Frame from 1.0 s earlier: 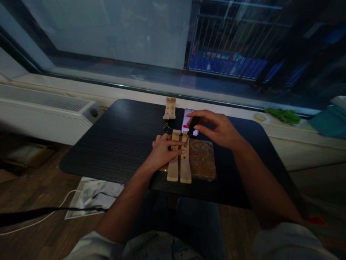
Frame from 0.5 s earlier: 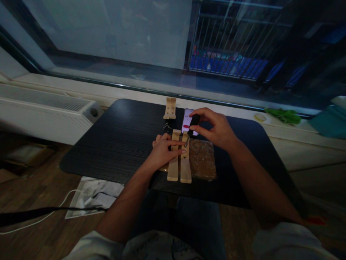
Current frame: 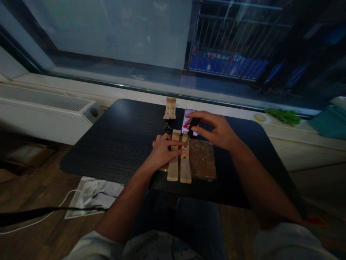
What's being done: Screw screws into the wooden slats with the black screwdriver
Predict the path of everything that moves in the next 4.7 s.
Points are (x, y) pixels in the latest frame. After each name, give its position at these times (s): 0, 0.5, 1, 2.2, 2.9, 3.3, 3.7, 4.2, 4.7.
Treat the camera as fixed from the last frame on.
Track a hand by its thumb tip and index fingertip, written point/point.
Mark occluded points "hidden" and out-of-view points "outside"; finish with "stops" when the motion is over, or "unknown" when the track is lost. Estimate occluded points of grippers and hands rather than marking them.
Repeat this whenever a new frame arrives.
right hand: (191, 129)/(183, 117) (194, 128)/(187, 119) (190, 128)/(189, 117) (192, 128)/(190, 118) (190, 130)/(184, 118) (193, 129)/(184, 114) (190, 131)/(187, 120) (188, 131)/(184, 119) (196, 127)/(184, 114)

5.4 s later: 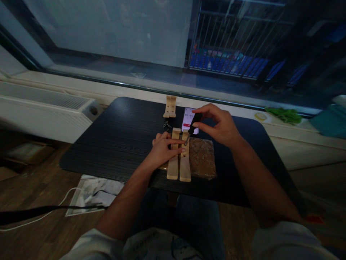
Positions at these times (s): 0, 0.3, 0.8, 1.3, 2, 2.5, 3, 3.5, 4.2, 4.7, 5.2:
right hand: (192, 126)/(190, 115) (191, 127)/(187, 113) (193, 127)/(184, 115) (190, 130)/(188, 119) (190, 131)/(182, 118) (192, 127)/(186, 115) (190, 129)/(190, 115) (195, 126)/(184, 114) (189, 128)/(189, 119) (190, 129)/(184, 118) (194, 127)/(187, 117)

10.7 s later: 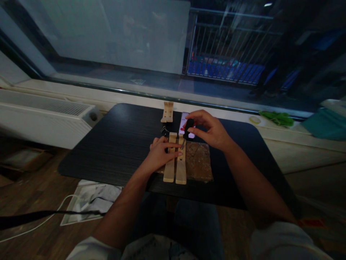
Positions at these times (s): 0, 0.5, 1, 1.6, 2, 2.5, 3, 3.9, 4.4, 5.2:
right hand: (187, 130)/(183, 119) (183, 132)/(186, 121) (189, 131)/(177, 120) (183, 135)/(181, 123) (183, 134)/(180, 120) (188, 132)/(178, 120) (185, 134)/(178, 121) (187, 134)/(177, 121) (185, 135)/(181, 124) (187, 135)/(177, 123)

